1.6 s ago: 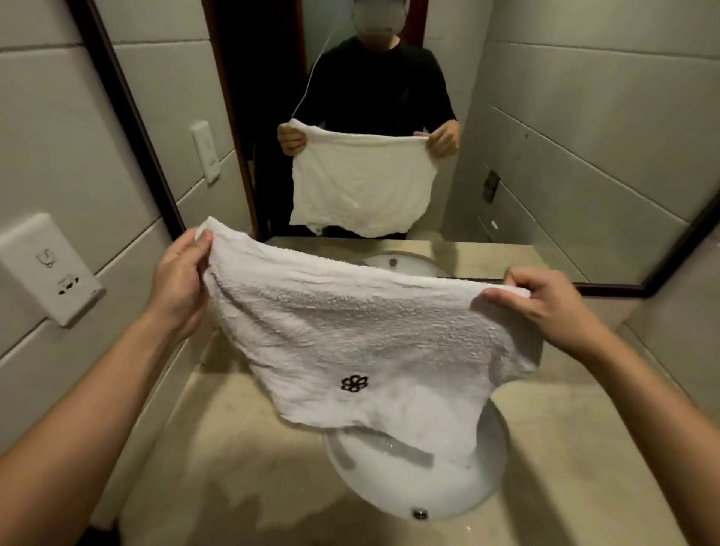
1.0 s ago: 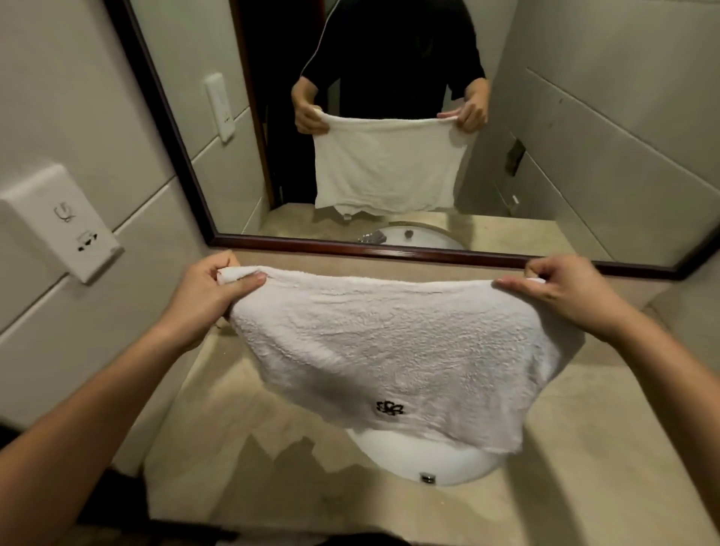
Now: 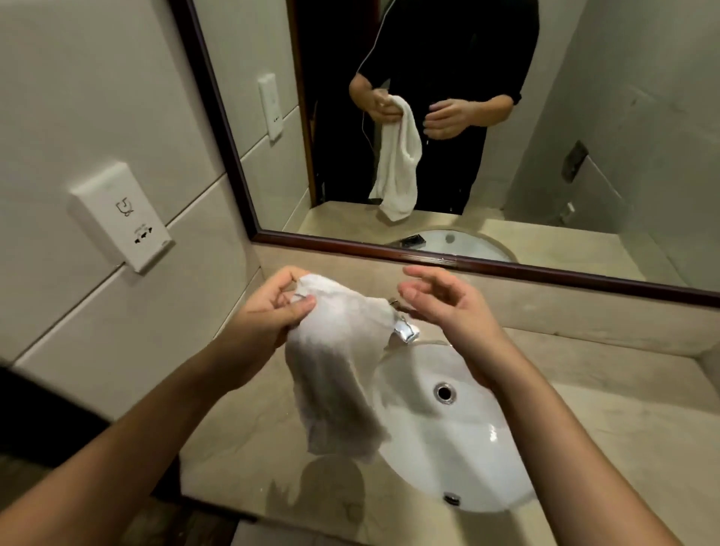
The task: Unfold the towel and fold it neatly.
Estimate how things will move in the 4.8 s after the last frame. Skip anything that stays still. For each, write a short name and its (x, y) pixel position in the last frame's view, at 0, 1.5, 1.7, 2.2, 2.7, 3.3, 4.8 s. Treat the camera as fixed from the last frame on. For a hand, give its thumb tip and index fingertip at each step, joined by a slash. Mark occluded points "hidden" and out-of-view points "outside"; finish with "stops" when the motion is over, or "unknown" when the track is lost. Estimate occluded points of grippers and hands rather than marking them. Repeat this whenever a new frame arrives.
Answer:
white hand towel: (335, 360) (313, 455) (316, 444) (312, 352) (311, 313) (261, 387) (289, 348)
left hand: (324, 301)/(324, 291) (306, 465)/(304, 437) (311, 462)/(305, 425) (311, 358)/(306, 335) (307, 316)/(308, 297) (255, 395)/(255, 368) (287, 352)/(287, 328)
right hand: (403, 295)/(401, 272) (322, 470)/(335, 442) (326, 462)/(336, 430) (318, 360)/(328, 339) (313, 318)/(324, 302) (263, 400)/(279, 375) (293, 354)/(307, 335)

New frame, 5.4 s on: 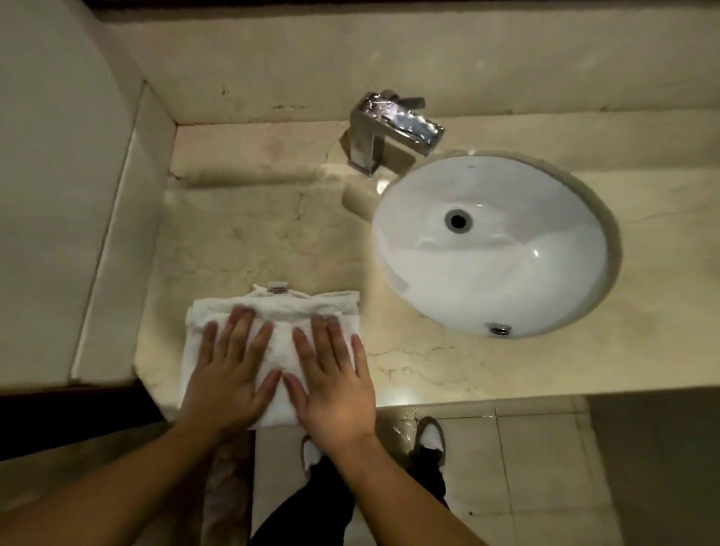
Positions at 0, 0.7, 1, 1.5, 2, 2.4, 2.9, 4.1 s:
white hand towel: (277, 352) (535, 357) (486, 357) (321, 301) (319, 195) (298, 270) (320, 353) (715, 312)
left hand: (275, 370)/(264, 325) (543, 371)/(522, 323) (483, 374)/(467, 328) (318, 311)/(307, 270) (319, 200)/(320, 163) (299, 277)/(293, 234) (322, 365)/(308, 319) outside/(700, 284)
right hand: (292, 374)/(305, 331) (567, 375)/(568, 334) (503, 380)/(523, 340) (334, 308)/(352, 271) (326, 199)/(352, 172) (306, 277)/(330, 243) (335, 371)/(357, 332) outside

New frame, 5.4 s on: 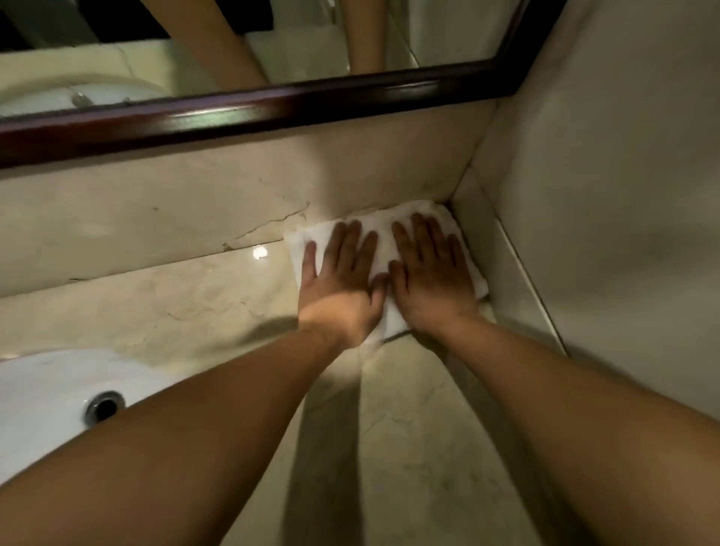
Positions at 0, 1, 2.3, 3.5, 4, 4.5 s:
white hand towel: (385, 268) outside (390, 273) outside outside (174, 315)
left hand: (381, 274)/(370, 230) outside (386, 275)/(377, 232) outside outside (155, 314)/(153, 282)
right hand: (396, 265)/(400, 225) outside (401, 274)/(412, 234) outside/(21, 310) outside (177, 299)/(202, 255)

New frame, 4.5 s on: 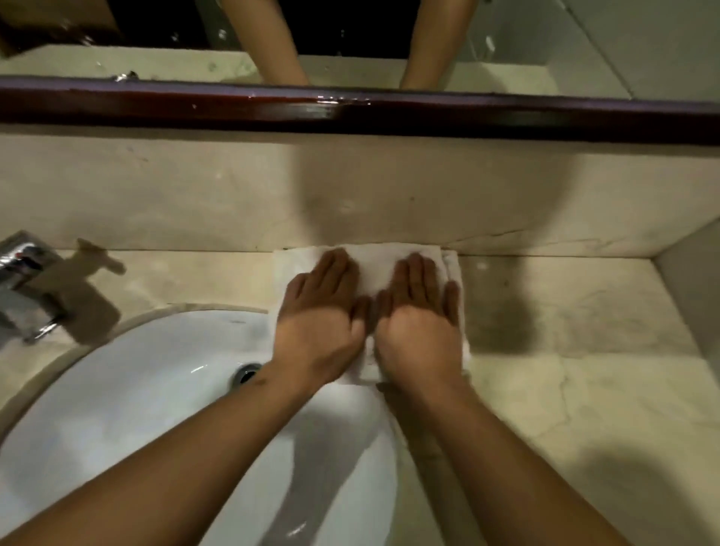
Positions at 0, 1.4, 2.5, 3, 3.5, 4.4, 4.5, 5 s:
white hand towel: (371, 306) outside outside (629, 376) (588, 300) outside outside outside
left hand: (364, 301)/(351, 269) outside/(563, 535) outside (638, 358)/(597, 301) (583, 288)/(545, 254) outside/(641, 502) outside outside
right hand: (383, 291)/(407, 254) outside outside (668, 352)/(695, 325) (610, 290)/(625, 271) outside outside outside

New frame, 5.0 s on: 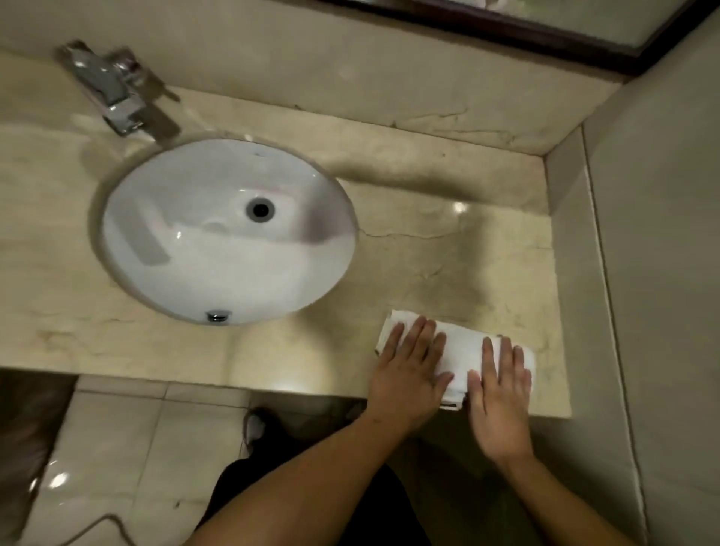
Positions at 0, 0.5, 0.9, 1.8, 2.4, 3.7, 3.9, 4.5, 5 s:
white hand towel: (456, 358) (243, 351) (207, 348) outside outside (43, 166) (66, 136) (6, 93) (58, 84)
left hand: (448, 374)/(433, 337) (223, 369)/(210, 323) (181, 327)/(132, 310) outside outside (37, 157)/(25, 139) (59, 119)/(51, 104) outside (55, 92)/(55, 61)
right hand: (477, 373)/(494, 340) (248, 370)/(276, 331) (243, 367)/(250, 328) outside outside (64, 192)/(77, 161) (85, 155)/(96, 125) (35, 99)/(48, 80) (84, 92)/(104, 66)

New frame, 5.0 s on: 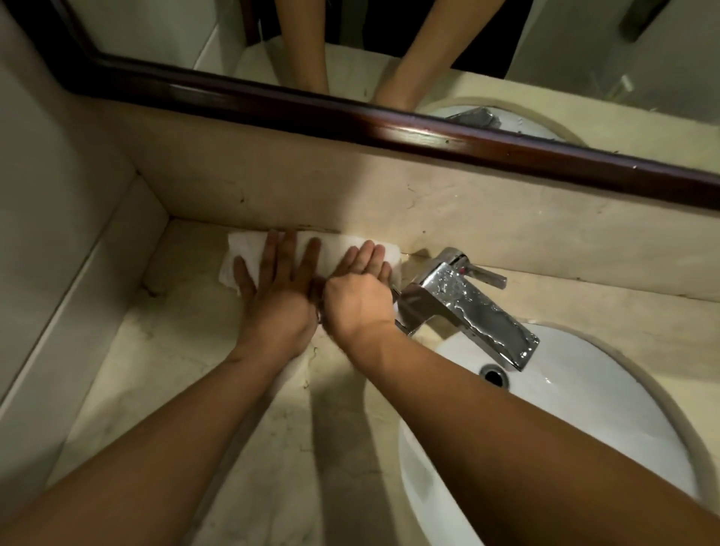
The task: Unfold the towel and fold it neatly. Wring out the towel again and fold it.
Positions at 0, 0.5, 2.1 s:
white hand towel: (315, 268) (275, 303) outside
left hand: (315, 281)/(311, 241) (256, 322)/(258, 282) outside
right hand: (345, 277)/(364, 244) (304, 326)/(316, 282) outside

